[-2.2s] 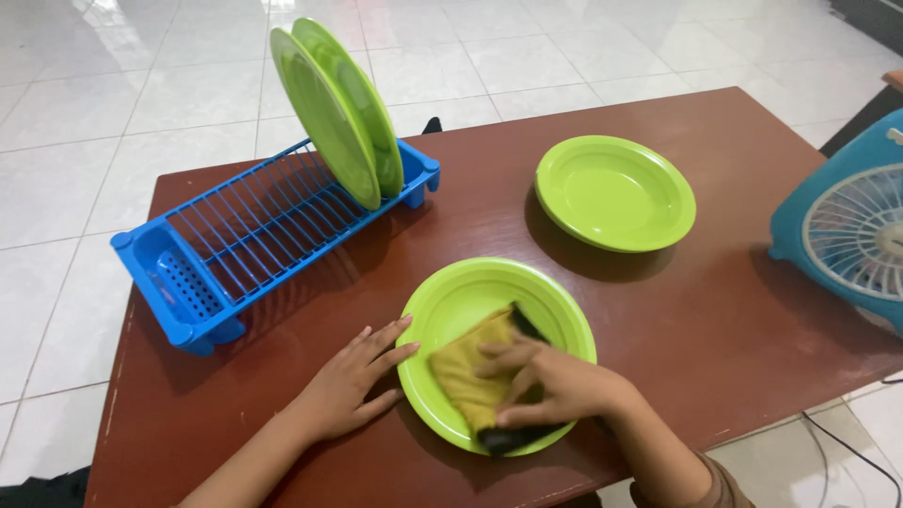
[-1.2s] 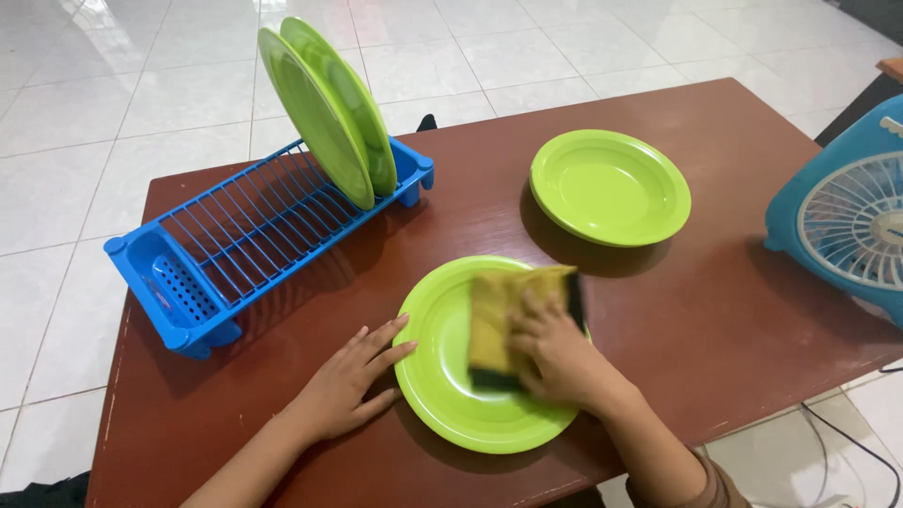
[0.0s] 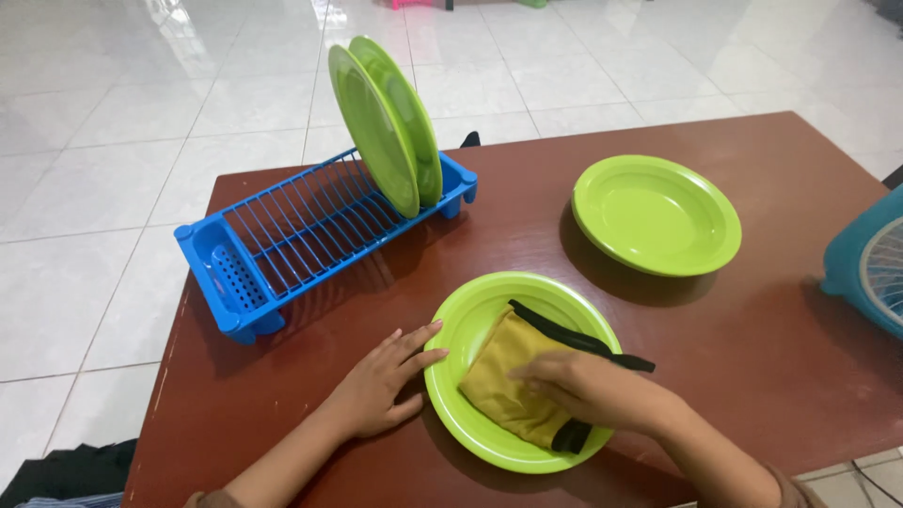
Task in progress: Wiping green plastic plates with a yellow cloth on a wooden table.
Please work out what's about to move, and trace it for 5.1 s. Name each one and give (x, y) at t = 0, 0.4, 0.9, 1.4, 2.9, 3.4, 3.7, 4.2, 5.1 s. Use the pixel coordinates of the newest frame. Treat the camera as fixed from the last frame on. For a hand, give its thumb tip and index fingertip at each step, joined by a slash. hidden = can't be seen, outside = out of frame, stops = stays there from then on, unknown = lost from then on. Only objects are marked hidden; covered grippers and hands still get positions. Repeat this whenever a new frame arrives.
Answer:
left hand: (419, 398)/(444, 349) (419, 398)/(444, 344) (420, 399)/(444, 344) (420, 398)/(444, 343) (422, 396)/(442, 344) (422, 396)/(442, 343) (422, 398)/(442, 344) (424, 397)/(443, 344) (431, 389)/(428, 328)
right hand: (536, 397)/(511, 381) (486, 387)/(460, 342) (488, 386)/(465, 346) (489, 386)/(465, 346) (491, 387)/(464, 344) (490, 388)/(464, 345) (488, 388)/(464, 346) (489, 387)/(464, 344) (522, 413)/(474, 368)

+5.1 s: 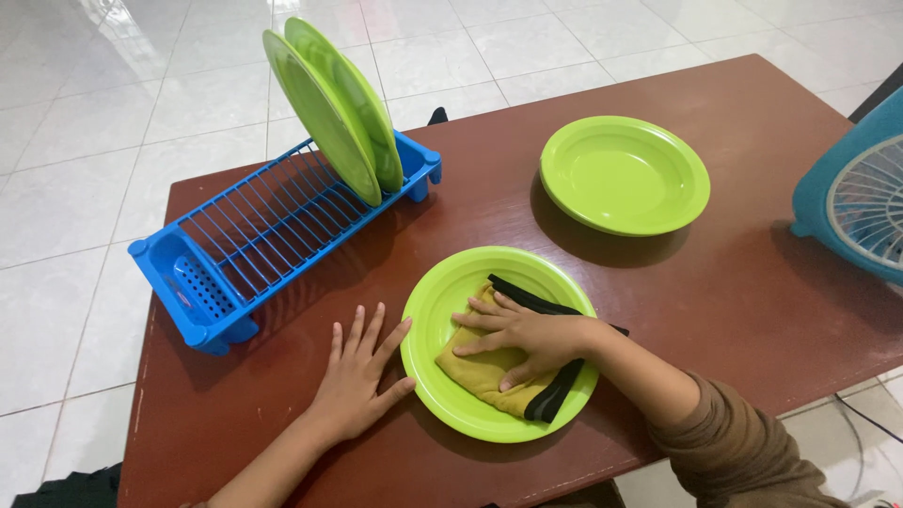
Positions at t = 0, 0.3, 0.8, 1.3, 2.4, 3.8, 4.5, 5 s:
right hand: (507, 394)/(455, 356) (504, 394)/(453, 349) (512, 378)/(473, 348) (523, 395)/(473, 382) (499, 378)/(479, 368) (482, 398)/(445, 352) stops

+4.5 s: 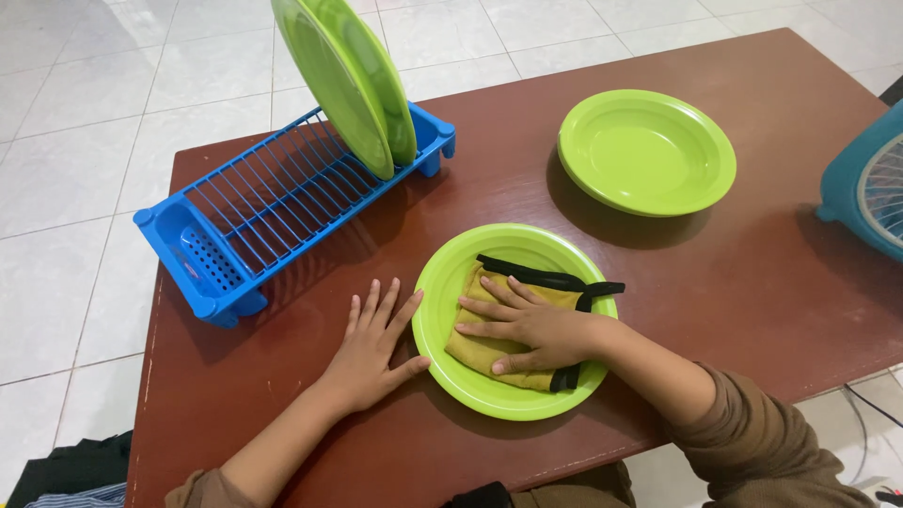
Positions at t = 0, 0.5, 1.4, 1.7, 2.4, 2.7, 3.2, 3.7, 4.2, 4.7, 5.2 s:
yellow cloth with black trim: (521, 325) (520, 325) (517, 325) (516, 335) (494, 337) (496, 341) (501, 344) (502, 334) (531, 347) (550, 327) (531, 301)
right hand: (495, 374)/(456, 329) (495, 374)/(456, 328) (498, 360)/(470, 303) (510, 388)/(471, 310) (526, 405)/(472, 346) (492, 388)/(459, 316) (510, 407)/(454, 344) (507, 399)/(458, 353) (554, 409)/(497, 377) (549, 367)/(511, 335) (504, 345)/(476, 288)

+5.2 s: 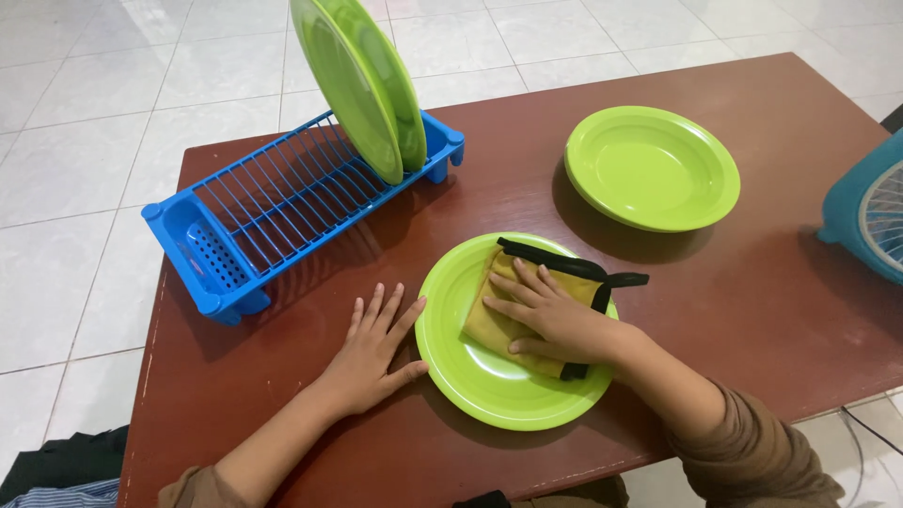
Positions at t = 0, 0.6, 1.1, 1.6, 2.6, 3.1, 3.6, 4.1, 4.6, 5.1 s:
yellow cloth with black trim: (538, 310) (543, 337) (520, 348) (534, 344) (530, 353) (535, 333) (546, 312) (541, 293) (550, 310) (554, 307)
right hand: (509, 353)/(483, 295) (527, 383)/(524, 365) (530, 391)/(492, 369) (559, 388)/(498, 344) (550, 405)/(521, 380) (553, 380)/(493, 330) (544, 345)/(499, 300) (530, 326)/(498, 286) (551, 333)/(518, 305) (558, 341)/(525, 306)

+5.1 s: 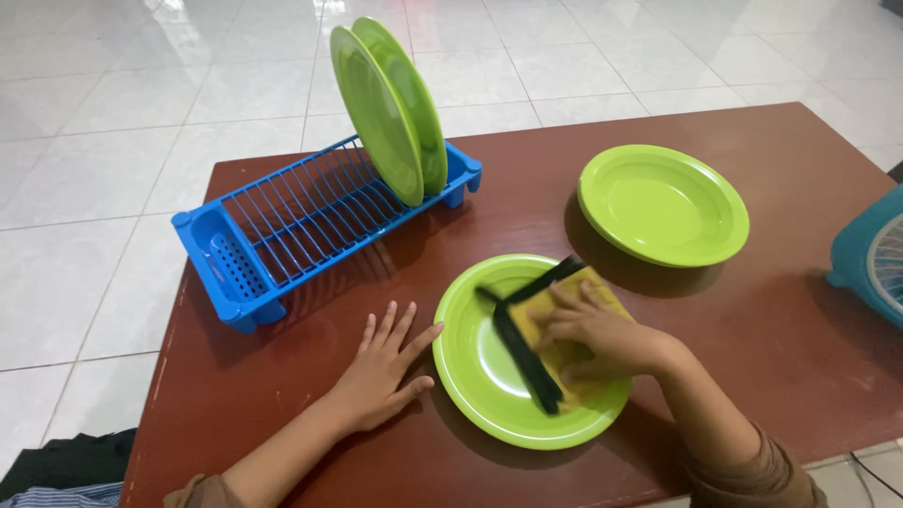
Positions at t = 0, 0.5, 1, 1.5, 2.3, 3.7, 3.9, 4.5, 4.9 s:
yellow cloth with black trim: (566, 334) (561, 325) (522, 335) (501, 371) (554, 322) (531, 392) (503, 377) (513, 387) (538, 318)
left hand: (434, 383)/(438, 327) (435, 380)/(440, 326) (439, 372)/(425, 310) (439, 379)/(421, 313) (444, 388)/(431, 314) (446, 394)/(438, 322) stops
right hand: (569, 369)/(537, 332) (556, 370)/(520, 307) (517, 378)/(486, 345) (528, 436)/(483, 401) (545, 379)/(522, 296) (567, 432)/(504, 377) (527, 437)/(474, 389) (536, 439)/(480, 390) (534, 366)/(512, 301)

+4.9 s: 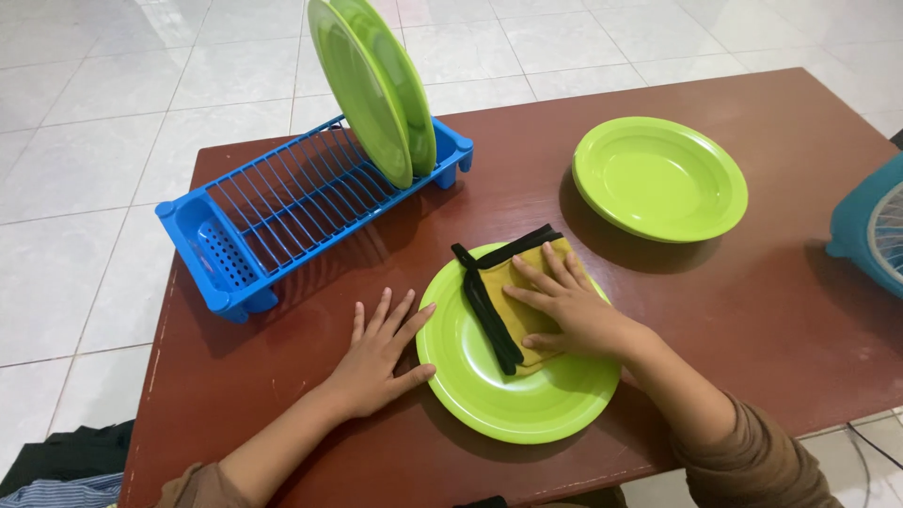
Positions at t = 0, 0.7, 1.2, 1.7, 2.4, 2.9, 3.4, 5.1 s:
yellow cloth with black trim: (532, 299) (549, 291) (552, 281) (542, 284) (571, 295) (559, 286) (537, 329) (538, 329)
right hand: (530, 347)/(505, 283) (535, 336)/(513, 291) (541, 335)/(516, 275) (528, 335)/(504, 276) (549, 337)/(539, 318) (542, 334)/(513, 285) (543, 378)/(494, 328) (535, 378)/(496, 328)

